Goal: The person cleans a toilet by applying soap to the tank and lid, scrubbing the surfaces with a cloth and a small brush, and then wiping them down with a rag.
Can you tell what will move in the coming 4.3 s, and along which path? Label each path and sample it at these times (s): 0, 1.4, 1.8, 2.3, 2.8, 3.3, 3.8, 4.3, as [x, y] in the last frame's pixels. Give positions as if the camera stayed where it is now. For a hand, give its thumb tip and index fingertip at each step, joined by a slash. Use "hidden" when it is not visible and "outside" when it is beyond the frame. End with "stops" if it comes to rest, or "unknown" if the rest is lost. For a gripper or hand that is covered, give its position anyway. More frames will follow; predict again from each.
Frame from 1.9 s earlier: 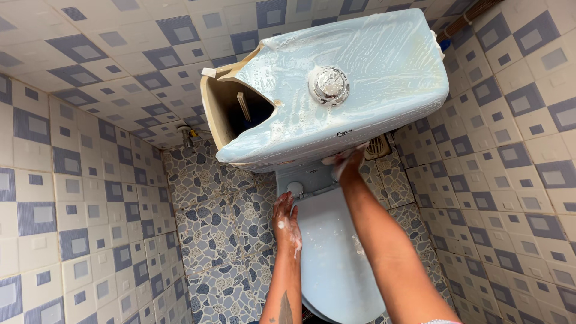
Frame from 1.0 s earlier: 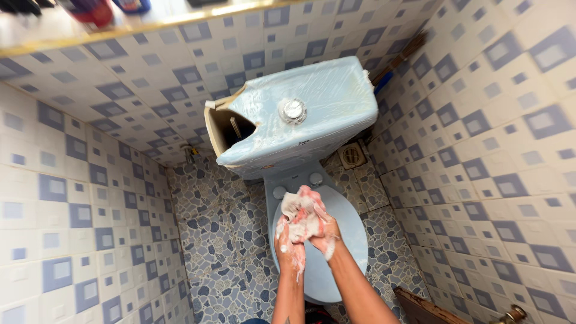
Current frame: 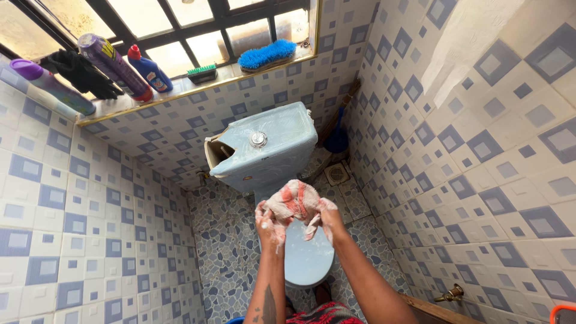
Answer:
soapy orange and white cloth: [295, 202] [300, 203] [289, 195] [293, 197] [294, 193] [298, 201] [316, 232] [319, 238]
left hand: [268, 207]/[264, 201] [311, 215]/[311, 215] [303, 209]/[299, 206] [299, 209]/[292, 205] [277, 198]/[276, 195] [273, 209]/[269, 206] [307, 235]/[304, 230] [309, 246]/[307, 236]
right hand: [319, 203]/[313, 200] [288, 200]/[283, 191] [282, 185]/[283, 192] [289, 181]/[287, 189] [304, 182]/[297, 182] [319, 185]/[316, 184] [323, 222]/[321, 220] [315, 236]/[312, 235]

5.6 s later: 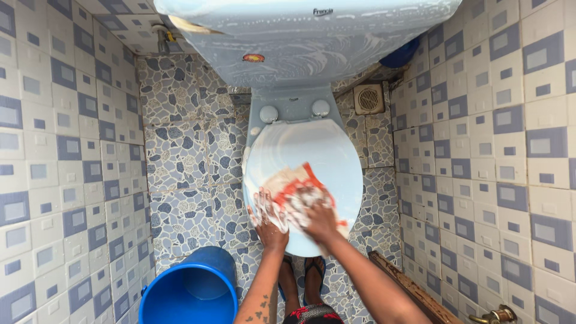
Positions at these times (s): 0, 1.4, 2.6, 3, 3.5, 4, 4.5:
soapy orange and white cloth: [293, 193] [301, 215] [323, 142] [304, 203] [301, 216] [274, 217] [263, 189]
left hand: [281, 207]/[266, 189] [296, 223]/[286, 202] [316, 159]/[312, 139] [303, 213]/[297, 192] [304, 230]/[298, 214] [291, 238]/[264, 226] [281, 231]/[257, 234]
right hand: [297, 208]/[293, 192] [295, 214]/[302, 198] [323, 143]/[342, 127] [298, 200]/[304, 179] [306, 222]/[306, 209] [270, 227]/[265, 214] [252, 205]/[259, 197]

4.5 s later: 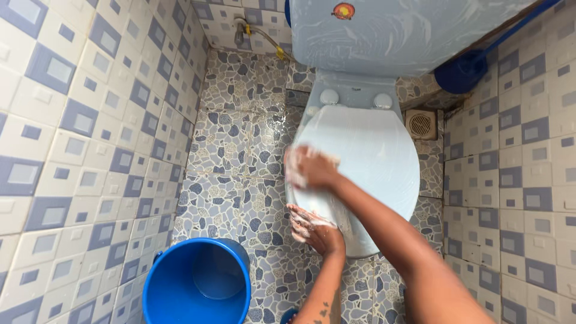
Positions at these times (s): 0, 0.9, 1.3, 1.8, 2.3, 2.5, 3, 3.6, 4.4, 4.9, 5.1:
soapy orange and white cloth: [306, 164] [372, 126] [358, 151] [389, 226] [336, 220] [366, 228] [340, 202] [361, 137] [381, 99] [352, 97] [360, 99]
left hand: [316, 212]/[291, 208] [330, 203]/[316, 178] [326, 195]/[314, 174] [329, 188]/[321, 169] [320, 208]/[322, 186] [331, 223]/[322, 192] [329, 220]/[316, 196] [353, 167]/[339, 144] [358, 164]/[341, 141] stops
right hand: [292, 177]/[300, 173] [354, 130]/[361, 118] [350, 159]/[354, 143] [394, 203]/[414, 195] [325, 226]/[320, 218] [344, 238]/[351, 218] [335, 200]/[334, 186] [356, 140]/[355, 126] [367, 95]/[370, 84] [341, 96]/[346, 87] [351, 106]/[348, 91]

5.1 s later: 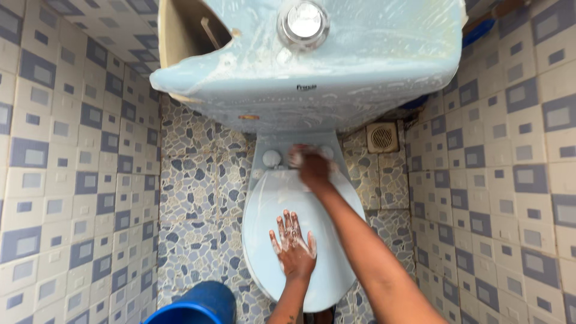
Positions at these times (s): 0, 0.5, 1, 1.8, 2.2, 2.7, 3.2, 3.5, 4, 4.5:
soapy orange and white cloth: [309, 157] [310, 156] [283, 156] [313, 146] [315, 146] [304, 142] [302, 147] [291, 151] [286, 149] [299, 149]
right hand: [301, 166]/[297, 150] [296, 156]/[298, 143] [273, 166]/[263, 158] [295, 161]/[296, 144] [318, 151]/[326, 139] [295, 159]/[297, 144] [296, 158]/[300, 152] [276, 164]/[276, 158] [271, 157]/[271, 148] [291, 154]/[296, 154]

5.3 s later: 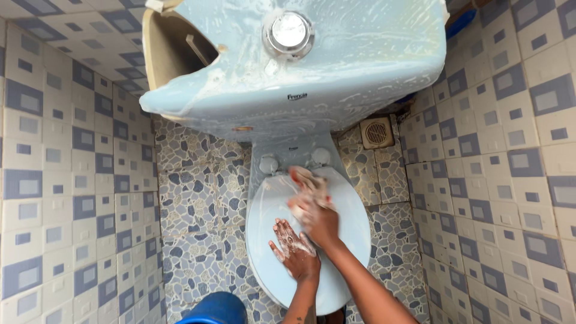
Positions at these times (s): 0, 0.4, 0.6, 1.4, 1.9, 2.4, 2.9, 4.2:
soapy orange and white cloth: [309, 192] [313, 158] [332, 171] [333, 154] [329, 153] [273, 151] [251, 162] [256, 176]
left hand: [304, 234]/[285, 219] [302, 232]/[285, 218] [303, 232]/[287, 218] [304, 235]/[288, 220] [304, 235]/[288, 219] [306, 235]/[290, 217] [307, 232]/[291, 215] [259, 263]/[238, 258]
right hand: [309, 212]/[308, 195] [307, 169]/[309, 158] [329, 173]/[332, 166] [326, 151]/[332, 142] [331, 158]/[335, 152] [278, 163]/[271, 154] [256, 176]/[247, 173] [253, 195]/[242, 187]

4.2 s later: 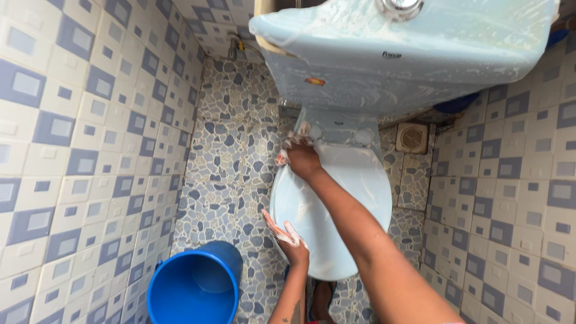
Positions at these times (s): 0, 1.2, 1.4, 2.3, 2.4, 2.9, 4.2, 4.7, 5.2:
soapy orange and white cloth: [295, 144] [332, 188] [364, 234] [330, 176] [302, 209] [355, 181] [342, 178] [358, 161] [373, 181]
left hand: [285, 221]/[265, 211] [315, 220]/[304, 201] [315, 227]/[305, 207] [308, 231]/[296, 213] [304, 231]/[292, 214] [299, 237]/[288, 218] [313, 232]/[302, 212] [313, 232]/[301, 211] [314, 234]/[302, 217]
right hand: [289, 161]/[279, 151] [326, 200]/[332, 184] [353, 229]/[369, 213] [318, 192]/[327, 182] [302, 215]/[301, 201] [332, 187]/[351, 172] [330, 196]/[344, 184] [338, 170]/[350, 165] [355, 185]/[367, 168]

